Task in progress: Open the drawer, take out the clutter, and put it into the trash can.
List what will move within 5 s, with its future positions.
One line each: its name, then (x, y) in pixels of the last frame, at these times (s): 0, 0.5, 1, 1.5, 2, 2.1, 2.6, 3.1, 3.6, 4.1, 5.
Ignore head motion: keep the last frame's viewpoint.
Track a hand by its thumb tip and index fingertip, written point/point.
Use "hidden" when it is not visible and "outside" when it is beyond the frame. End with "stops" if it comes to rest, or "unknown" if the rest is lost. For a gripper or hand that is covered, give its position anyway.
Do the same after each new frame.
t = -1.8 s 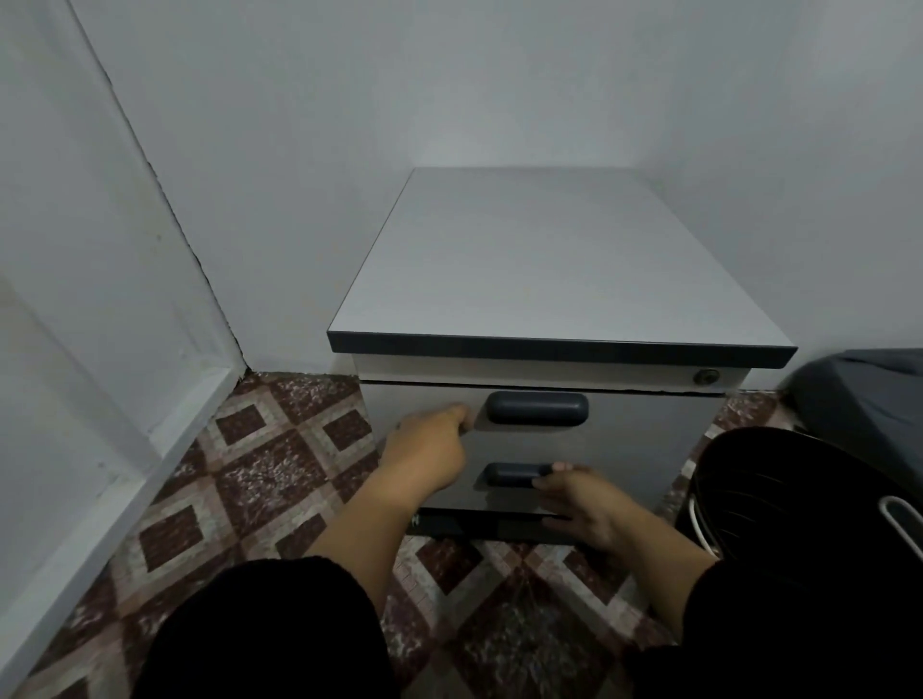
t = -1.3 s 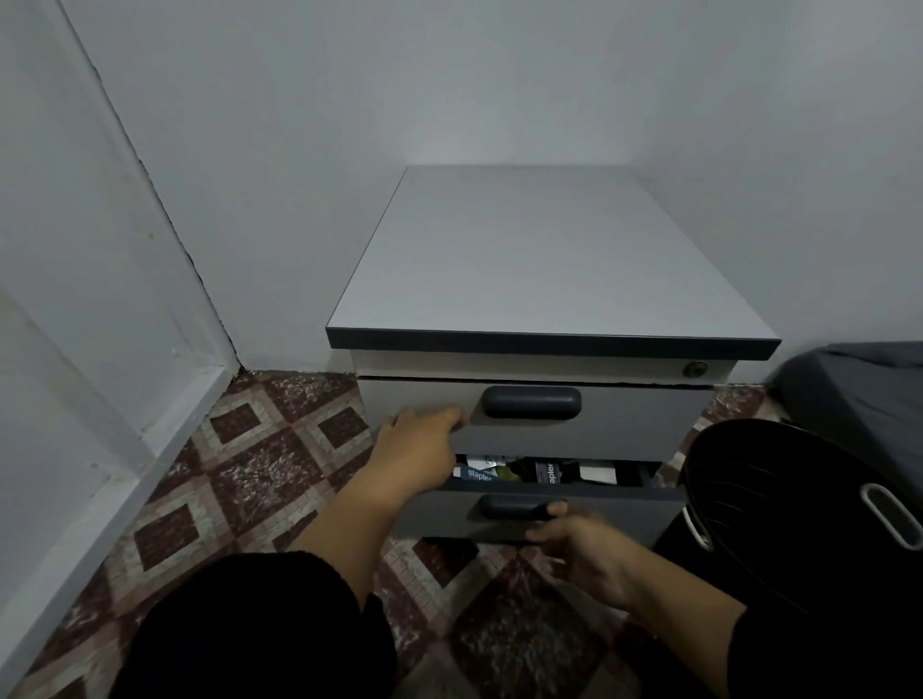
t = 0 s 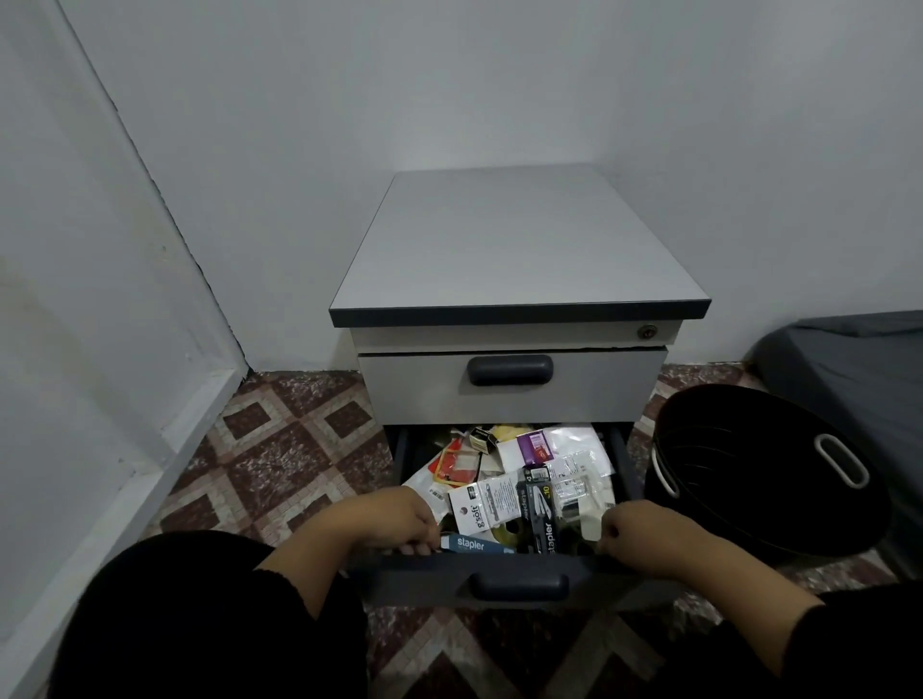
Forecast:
grey drawer with dark handle: (513, 530) (509, 563) stops
blue stapler package: (480, 523) (480, 523) (480, 523) (480, 608) (478, 566) (480, 572) (485, 603) (477, 578) (532, 504) (692, 483) hidden
black stapler package with white wrapper: (539, 507) (539, 507) (539, 507) (545, 586) (546, 588) (548, 588) (555, 584) (567, 533) (640, 451) (779, 455) (711, 522)
left hand: (426, 534)/(437, 550) (419, 597)/(425, 626) (488, 578)/(461, 560) (458, 619)/(448, 607) (464, 533)/(452, 531) (474, 557)/(458, 535) (487, 599)/(480, 564) (483, 580)/(471, 551) (537, 497)/(531, 478) (702, 465)/(662, 463) (595, 463)/(605, 462)
right hand: (595, 538)/(610, 544) (623, 622)/(631, 631) (570, 570)/(577, 524) (548, 593)/(553, 535) (541, 595)/(553, 494) (545, 608)/(551, 495) (557, 612)/(549, 524) (567, 543)/(573, 506) (640, 458)/(633, 443) (774, 456)/(787, 452) (720, 532)/(704, 533)

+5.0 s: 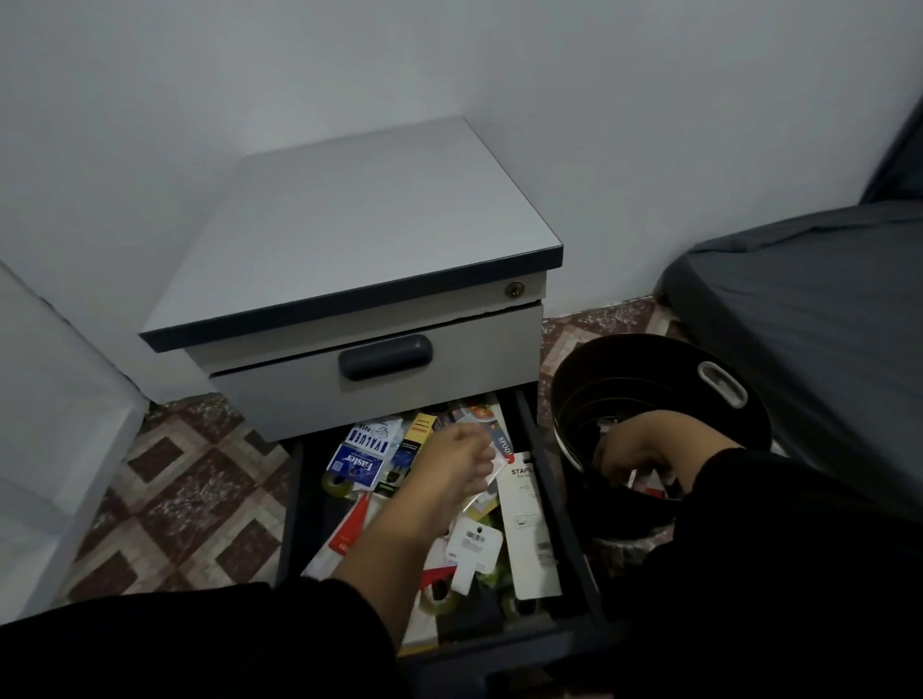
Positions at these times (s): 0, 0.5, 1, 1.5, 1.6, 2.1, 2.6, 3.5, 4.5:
blue and white Faster packet: (363, 453) (363, 453) (363, 453) (363, 453) (363, 453) (363, 453) (360, 492) (350, 428) (610, 471)
long white stapler card: (528, 526) (528, 526) (507, 539) (475, 541) (476, 540) (489, 534) (508, 531) (546, 441) (640, 487)
left hand: (483, 438)/(493, 434) (374, 525)/(375, 499) (398, 539)/(368, 497) (423, 557)/(393, 517) (427, 559)/(392, 519) (413, 538)/(404, 530) (358, 500)/(359, 507) (356, 460)/(355, 455) (544, 423)/(539, 411)
right hand: (616, 477)/(607, 479) (535, 492)/(539, 495) (494, 550)/(522, 514) (466, 573)/(490, 533) (476, 565)/(486, 546) (494, 535)/(491, 530) (519, 536)/(514, 533) (562, 450)/(554, 451) (622, 405)/(618, 403)

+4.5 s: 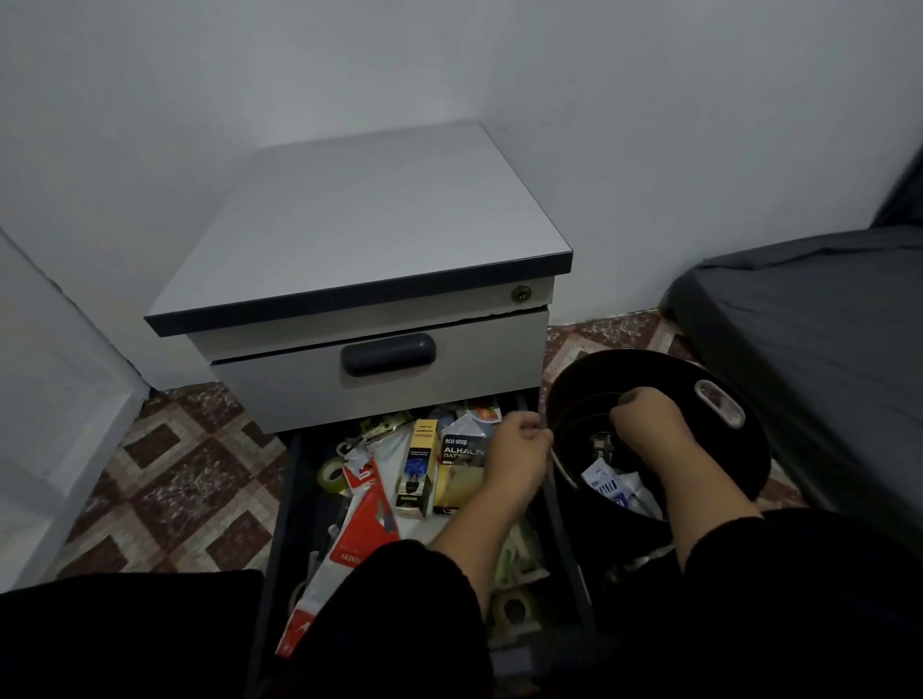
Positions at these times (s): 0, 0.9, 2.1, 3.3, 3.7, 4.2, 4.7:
narrow yellow and black box: (417, 467) (417, 470) (391, 464) (617, 483) stops
alkaline battery pack: (461, 473) (456, 485) (487, 460) hidden (640, 470) stops
white gold-seal packet with red DIY wrapper: (378, 476) (378, 476) (378, 476) (378, 476) (397, 497) (392, 514) (383, 510)
white card with purple barcode strip: hidden hidden hidden hidden hidden (466, 460) (490, 437)
grey spoon packaging card: hidden hidden hidden (490, 447) (490, 447) (487, 451) (425, 477)
left hand: (543, 430)/(539, 417) (431, 499)/(419, 497) (399, 489)/(401, 488) (479, 430)/(476, 421) (405, 502)/(395, 474) (404, 510)/(361, 491) (383, 507)/(378, 500)
right hand: (622, 415)/(619, 414) (468, 510)/(477, 508) (507, 448)/(510, 439) (590, 410)/(597, 397) (483, 498)/(481, 484) (467, 503)/(495, 458) (501, 462)/(500, 444)

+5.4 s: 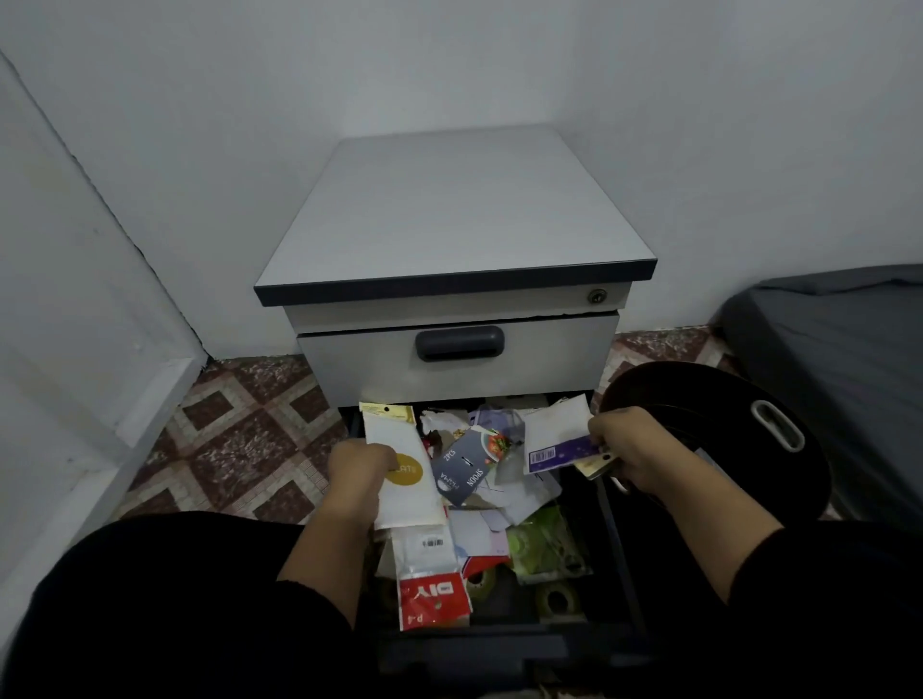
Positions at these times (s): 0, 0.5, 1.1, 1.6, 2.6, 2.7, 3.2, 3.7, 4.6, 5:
white gold-seal packet with red DIY wrapper: (404, 473) (397, 483) (575, 470) (668, 454) (659, 476) stops
white card with purple barcode strip: (560, 435) (557, 439) (669, 434) (681, 468) (681, 468) (681, 468) (681, 468) (681, 468) hidden hidden
grey spoon packaging card: (467, 463) (467, 463) (467, 463) (467, 463) (497, 470) (494, 473) (457, 477) (472, 498) (462, 475) (589, 462)
lilac backing card with barcode: hidden hidden hidden hidden (517, 502) (517, 506) (522, 468) (537, 489) (594, 462) (715, 430)
left hand: (393, 470)/(398, 456) (389, 472)/(393, 458) (573, 464)/(560, 446) (671, 412)/(647, 423) (487, 496)/(482, 476) (482, 495)/(473, 472) (471, 494)/(443, 457) (479, 515)/(465, 460) (458, 474)/(459, 459) (586, 462)/(580, 440)
right hand: (592, 441)/(590, 436) (592, 445)/(588, 441) (724, 436)/(714, 430) (727, 419)/(749, 424) (526, 485)/(539, 466) (522, 485)/(539, 464) (523, 463)/(533, 477) (526, 475)/(531, 485) (612, 440)/(611, 446) (751, 431)/(764, 428)

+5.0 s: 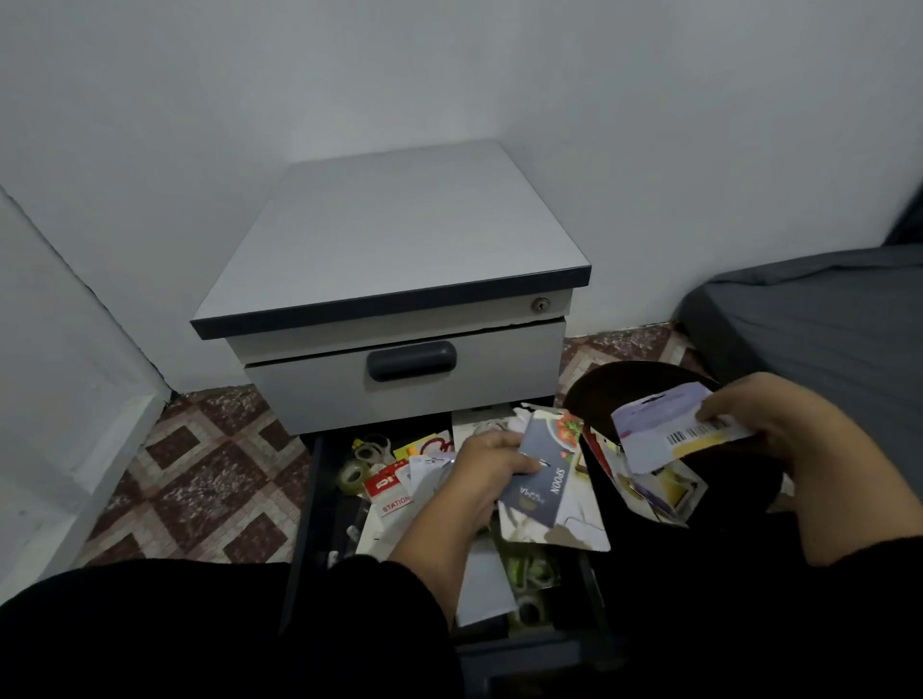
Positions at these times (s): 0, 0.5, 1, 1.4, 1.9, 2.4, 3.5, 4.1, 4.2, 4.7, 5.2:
lilac backing card with barcode: (674, 425) (641, 479) stops
clear bag with green header: (485, 584) (485, 584) (485, 584) (485, 584) (458, 558) (420, 570) (412, 553) (411, 557) (410, 557) (417, 555) (433, 551)
clear plastic blister shell: (493, 457) (493, 457) (493, 457) (485, 482) (483, 485) (468, 517) (494, 541) stops
left hand: (541, 469)/(536, 448) (576, 444)/(574, 435) (406, 509)/(406, 496) (420, 550)/(393, 507) (464, 563)/(456, 507) (411, 556)/(450, 524) (408, 541)/(404, 503) (406, 546)/(391, 501) (406, 545)/(389, 500) (422, 548)/(402, 520) (439, 531)/(429, 516)
right hand: (697, 425)/(711, 421) (679, 405)/(710, 408) (517, 491)/(528, 495) (507, 501)/(525, 481) (500, 503)/(501, 481) (466, 527)/(486, 520) (499, 522)/(510, 516) (501, 519)/(515, 483) (498, 514)/(511, 464) (488, 507)/(512, 490) (483, 513)/(519, 464)

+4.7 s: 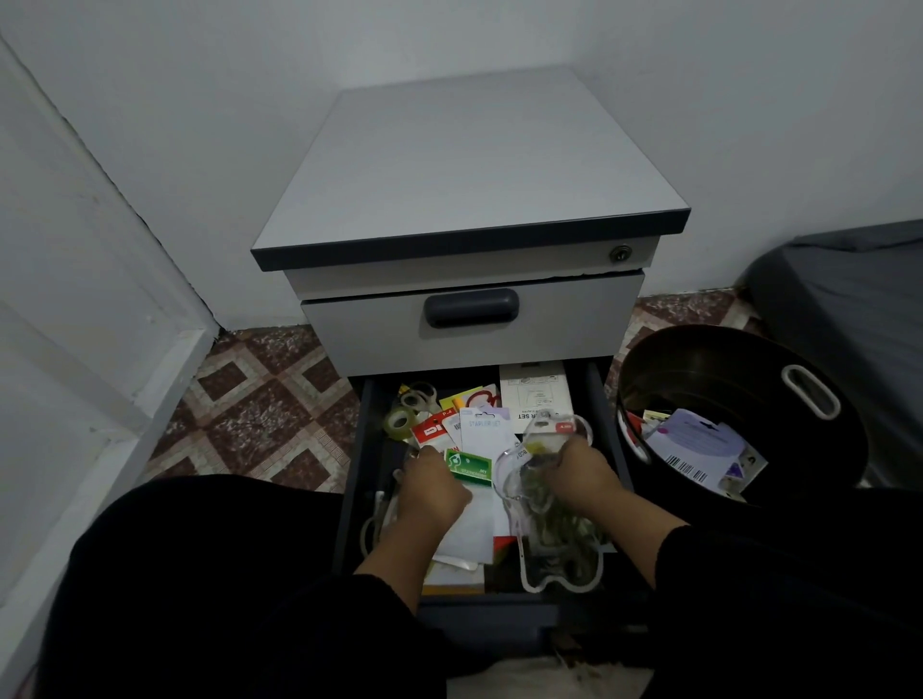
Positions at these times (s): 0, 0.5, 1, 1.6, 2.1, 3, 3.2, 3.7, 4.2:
clear bag with green header: (466, 503) (481, 501) (477, 504) (469, 492) (546, 457) (674, 450) stops
clear plastic blister shell: (551, 500) (545, 501) (555, 511) (550, 485) (641, 422) (706, 451) stops
red and white stationery bag: (454, 476) (454, 476) (454, 476) (454, 476) (454, 476) (454, 476) (454, 476) (465, 491) (459, 495)
left hand: (469, 497)/(449, 468) (487, 483)/(477, 467) (482, 476)/(484, 470) (468, 460)/(464, 453) (535, 440)/(532, 421) (597, 409)/(593, 399) (517, 437)/(521, 427) (466, 500)/(430, 466) (439, 499)/(420, 449)
right hand: (538, 464)/(563, 449) (533, 469)/(573, 424) (538, 474)/(580, 425) (533, 470)/(561, 430) (636, 411)/(630, 409) (687, 381)/(694, 391) (618, 410)/(614, 411) (563, 483)/(569, 478) (578, 484)/(584, 463)

